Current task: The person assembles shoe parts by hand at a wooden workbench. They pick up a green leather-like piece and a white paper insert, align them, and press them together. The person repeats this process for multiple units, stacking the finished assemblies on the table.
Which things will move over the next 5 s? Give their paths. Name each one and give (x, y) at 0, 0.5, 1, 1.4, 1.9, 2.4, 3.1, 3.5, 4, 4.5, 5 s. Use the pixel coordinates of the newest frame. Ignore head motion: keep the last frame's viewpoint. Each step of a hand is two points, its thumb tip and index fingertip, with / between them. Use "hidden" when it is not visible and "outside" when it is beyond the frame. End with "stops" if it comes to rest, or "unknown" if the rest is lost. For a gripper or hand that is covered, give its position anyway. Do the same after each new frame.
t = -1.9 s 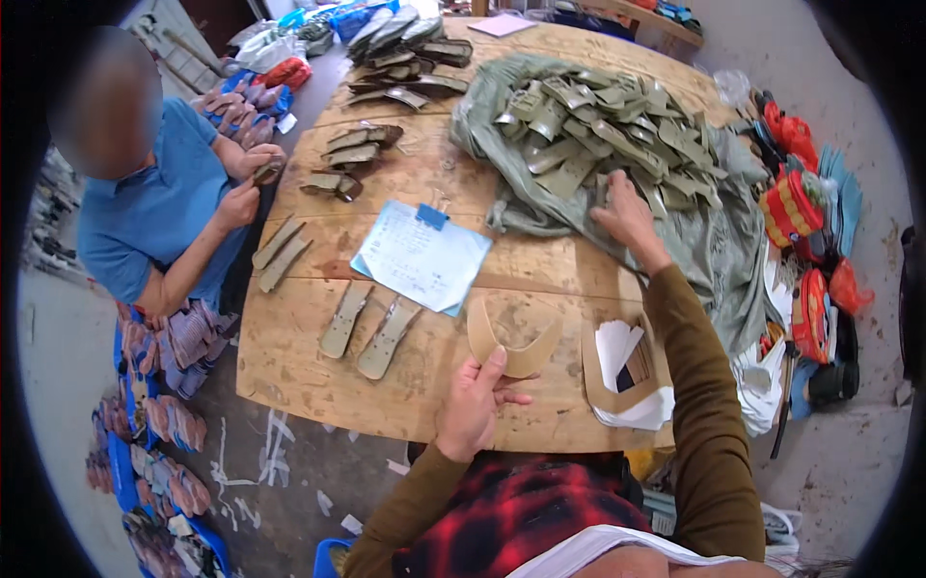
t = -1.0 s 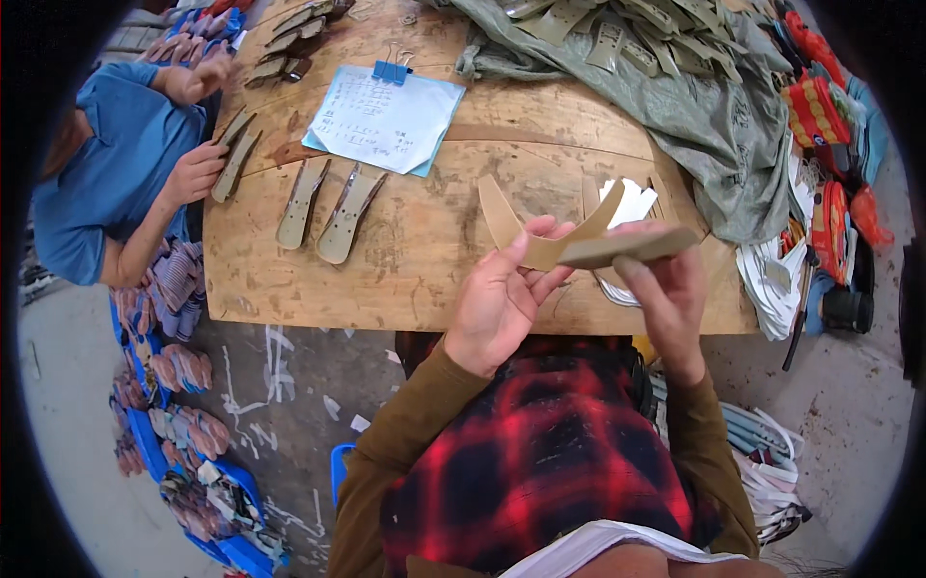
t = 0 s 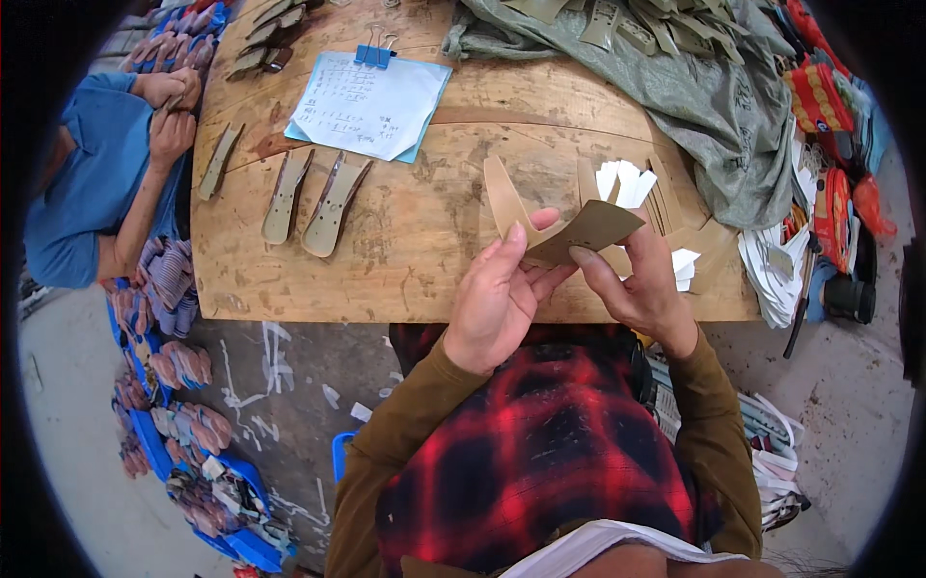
tan U-shaped strip: (530, 241) (533, 241) (558, 252) (558, 252) (558, 255) (535, 243) (517, 241) (512, 215) (528, 249) (529, 245) (536, 241)
olive green shoe piece: (586, 231) (572, 254) (559, 292) (549, 286) (540, 281) (550, 279) (539, 268) (498, 282) (518, 302) (535, 275) (539, 260)
left hand: (510, 224)/(552, 213) (505, 219)/(547, 202) (523, 255)/(523, 252) (518, 285)/(525, 270) (515, 289)/(525, 256) (536, 266)/(542, 254) (518, 284)/(515, 275) (501, 262)/(503, 239) (515, 286)/(498, 275) (521, 265)/(512, 254) (516, 262)/(512, 247)
right hand: (576, 254)/(592, 217) (568, 274)/(594, 240) (571, 301)/(575, 282) (562, 301)/(570, 279) (553, 301)/(562, 277) (555, 312)/(557, 263) (546, 295)/(546, 252) (564, 261)/(563, 205) (536, 245)/(520, 243) (554, 240)/(535, 234) (585, 238)/(551, 233)

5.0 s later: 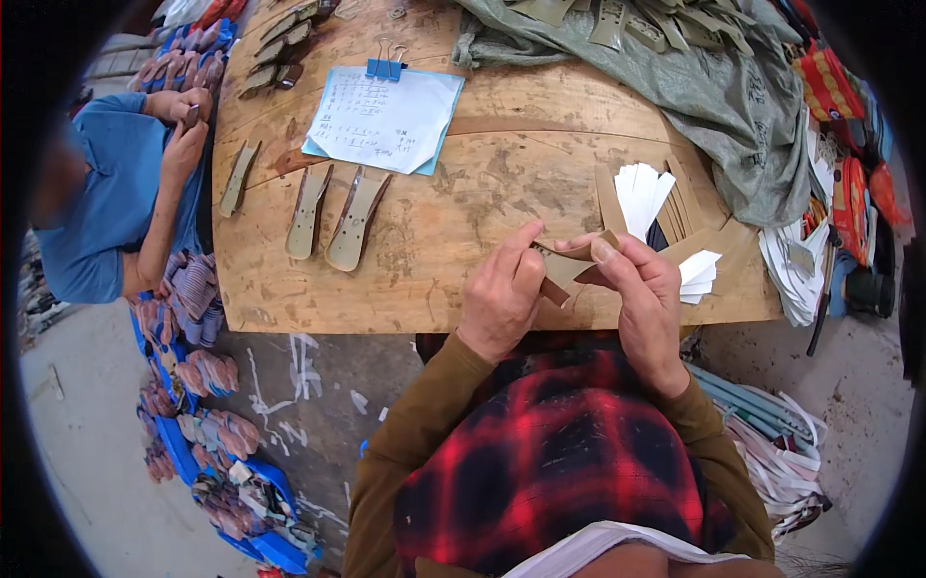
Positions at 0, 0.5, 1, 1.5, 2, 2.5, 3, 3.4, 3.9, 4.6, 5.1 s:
tan U-shaped strip: (557, 250) (560, 232) (562, 277) (414, 231) stops
olive green shoe piece: (561, 269) (550, 237) (538, 281) (400, 227) stops
tan U-shaped strip: (658, 261) (658, 261) (658, 261) (637, 266) (590, 243) (499, 240) (528, 244) (548, 254) (541, 250) (549, 246) (592, 253)
olive green shoe piece: hidden hidden hidden hidden hidden hidden (635, 67) (637, 201) (607, 233) (605, 236) (584, 292)
left hand: (539, 271)/(534, 257) (548, 257)/(535, 239) (551, 293)/(548, 274) (490, 242)/(485, 208) (571, 237)/(584, 227) (518, 227)/(542, 205) (499, 220)/(533, 197) (520, 221)/(561, 202) (532, 228)/(569, 209) (535, 229)/(571, 210) (543, 258)/(539, 247)
right hand: (605, 247)/(572, 243) (666, 215)/(630, 201) (649, 182)/(636, 196) (649, 279)/(656, 260) (636, 232)/(644, 227) (640, 24)/(617, 1) (634, 81)/(637, 68) (616, 234)/(619, 191) (595, 257)/(591, 212) (590, 255)/(596, 218) (597, 300)/(594, 277)

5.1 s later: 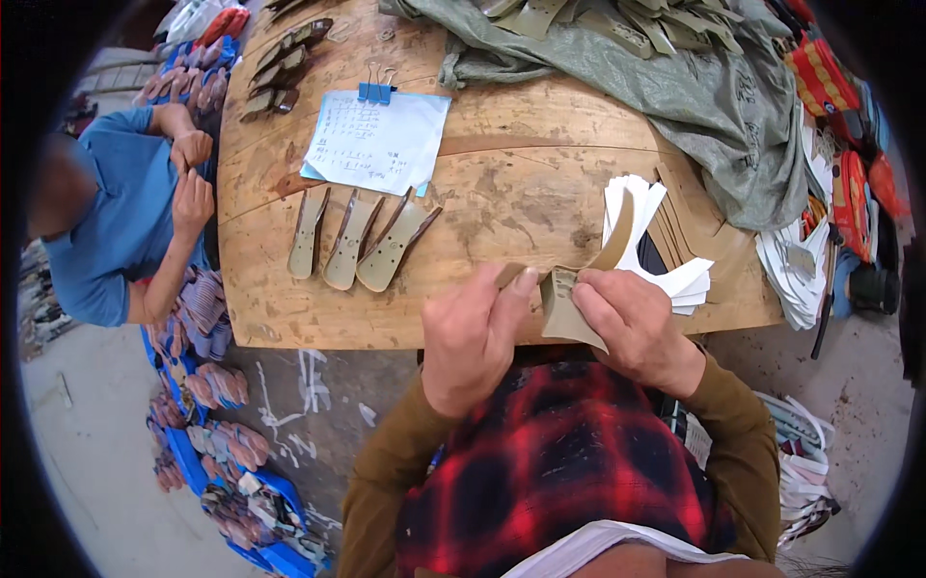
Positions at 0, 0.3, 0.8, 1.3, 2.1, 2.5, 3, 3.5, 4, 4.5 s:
tan U-shaped strip: (567, 270) (560, 269) (579, 268) (560, 271) (541, 264) (527, 299) (548, 268) (537, 254) (552, 271) (567, 272)
olive green shoe piece: (567, 308) (559, 302) (559, 289) (549, 299) (560, 295) (555, 309) (568, 292) (523, 304) (543, 315) (567, 294)
left hand: (524, 276)/(522, 264) (523, 301)/(535, 283) (515, 280)/(511, 241) (503, 273)/(512, 279) (548, 269)/(559, 257) (550, 257)/(557, 266) (558, 303)/(567, 294) (535, 301)/(521, 266) (531, 304)/(523, 296) (534, 287)/(537, 282)
right hand: (583, 314)/(577, 292) (576, 308)/(574, 291) (577, 298)/(576, 284) (570, 305)/(566, 291) (560, 321)/(545, 284) (555, 334)/(546, 306) (562, 327)/(557, 297) (567, 269)/(553, 240) (564, 267)/(547, 264) (587, 267)/(564, 259)

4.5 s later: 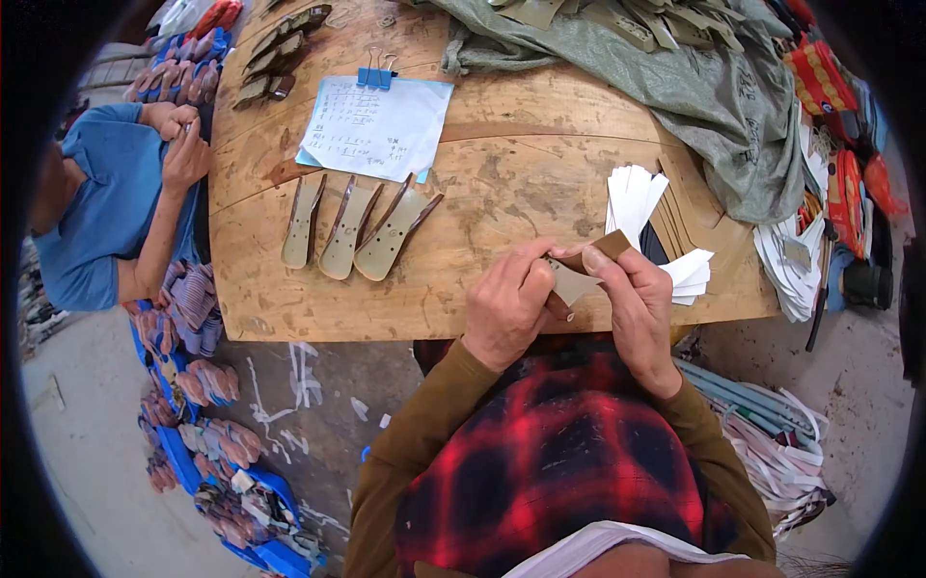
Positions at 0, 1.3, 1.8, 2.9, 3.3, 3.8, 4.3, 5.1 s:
tan U-shaped strip: (570, 262) (386, 239) (275, 225) stops
olive green shoe piece: (570, 283) (372, 223) (269, 216) stops
tan U-shaped strip: hidden hidden hidden hidden hidden (686, 179) (555, 223) (489, 213)
bundle of tan U-shaped strips: (692, 236) (692, 236) (699, 270) (743, 174) (626, 209) (627, 226) stops
stack of white U-shaped inserts: (666, 277) (666, 277) (616, 264) (640, 272) stops
left hand: (538, 276)/(543, 270) (384, 215)/(361, 191) (611, 310)/(623, 250) (648, 311)/(655, 247) (609, 301)/(614, 266) (648, 275)/(634, 211) (489, 202)/(533, 189) (461, 193)/(494, 173)
right hand: (594, 255)/(571, 247) (758, 258)/(762, 244) (693, 330)/(722, 260) (760, 216)/(758, 179) (662, 236)/(664, 204) (710, 200)/(705, 177) outside (614, 9)/outside

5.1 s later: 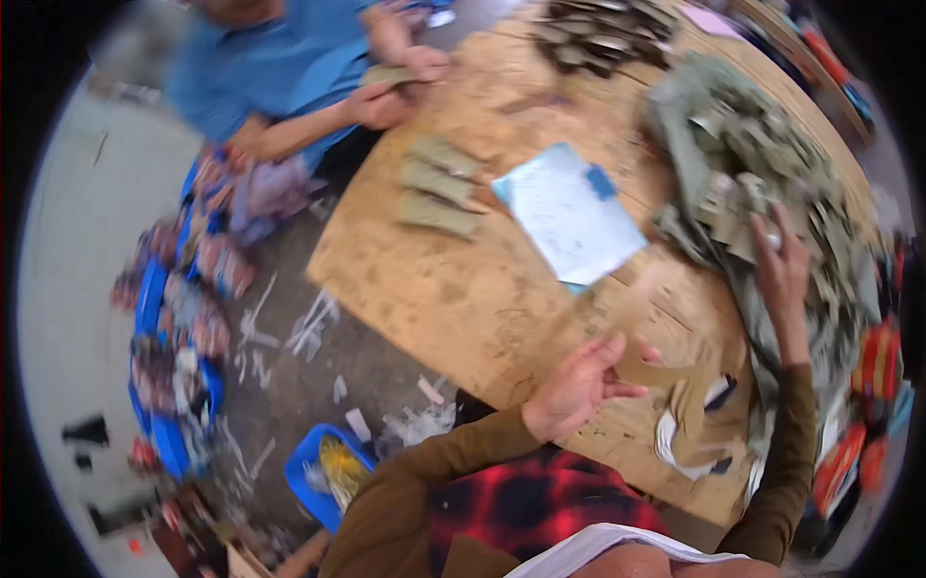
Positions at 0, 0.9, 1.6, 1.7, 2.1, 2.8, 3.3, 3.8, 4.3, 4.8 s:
tan U-shaped strip: (615, 361) (621, 413) (624, 424) (623, 425) (623, 427) (646, 445) (651, 441) (650, 434) (646, 418) (638, 418)
olive green shoe piece: hidden (787, 244) (670, 443) (670, 446) (665, 442) (641, 473) (640, 464) (635, 448) (645, 450) (645, 440)
left hand: (608, 336)/(634, 334) (590, 369)/(627, 371) (616, 405)/(646, 398) (618, 404)/(648, 399) (616, 407)/(646, 401) (618, 430)/(618, 423) (604, 448)/(622, 434) (595, 430)/(617, 415) (622, 423)/(630, 417) (622, 410)/(615, 427)
right hand: (773, 247)/(756, 213) (791, 246)/(787, 259) (644, 445)/(660, 418) (644, 446)/(660, 419) (635, 448)/(651, 429) (633, 468)/(642, 457) (627, 460)/(636, 449) (624, 450)/(632, 442) (620, 467)/(631, 424) (620, 457)/(633, 421)

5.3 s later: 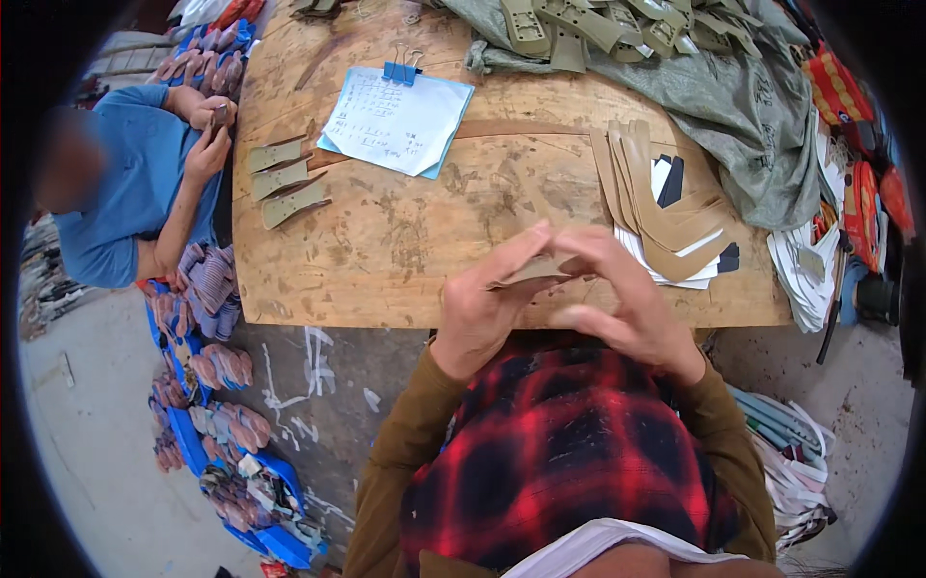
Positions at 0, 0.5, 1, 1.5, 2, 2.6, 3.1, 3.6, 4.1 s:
tan U-shaped strip: (535, 283) (564, 255) (562, 250) (568, 253) (581, 240) (424, 232) (351, 220) stops
olive green shoe piece: (535, 269) (539, 299) (560, 288) (571, 271) (561, 248) (408, 226) (340, 217) stops
tan U-shaped strip: (668, 236) (668, 236) (668, 236) (668, 236) (668, 236) (668, 236) (648, 234) (656, 224) (558, 179)
left hand: (546, 282)/(544, 227) (545, 294)/(533, 275) (547, 276)/(538, 264) (543, 265)/(541, 256) (559, 269)/(550, 250) (416, 230)/(405, 205) (622, 280)/(630, 250) (654, 288)/(659, 250) (538, 170)/(567, 160)
right hand: (569, 296)/(565, 239) (564, 250)/(548, 244) (572, 250)/(563, 240) (602, 247)/(577, 251) (606, 240)/(589, 242) (668, 214)/(666, 207) (662, 247)/(666, 233) (681, 235)/(684, 228) (630, 95)/(614, 50)

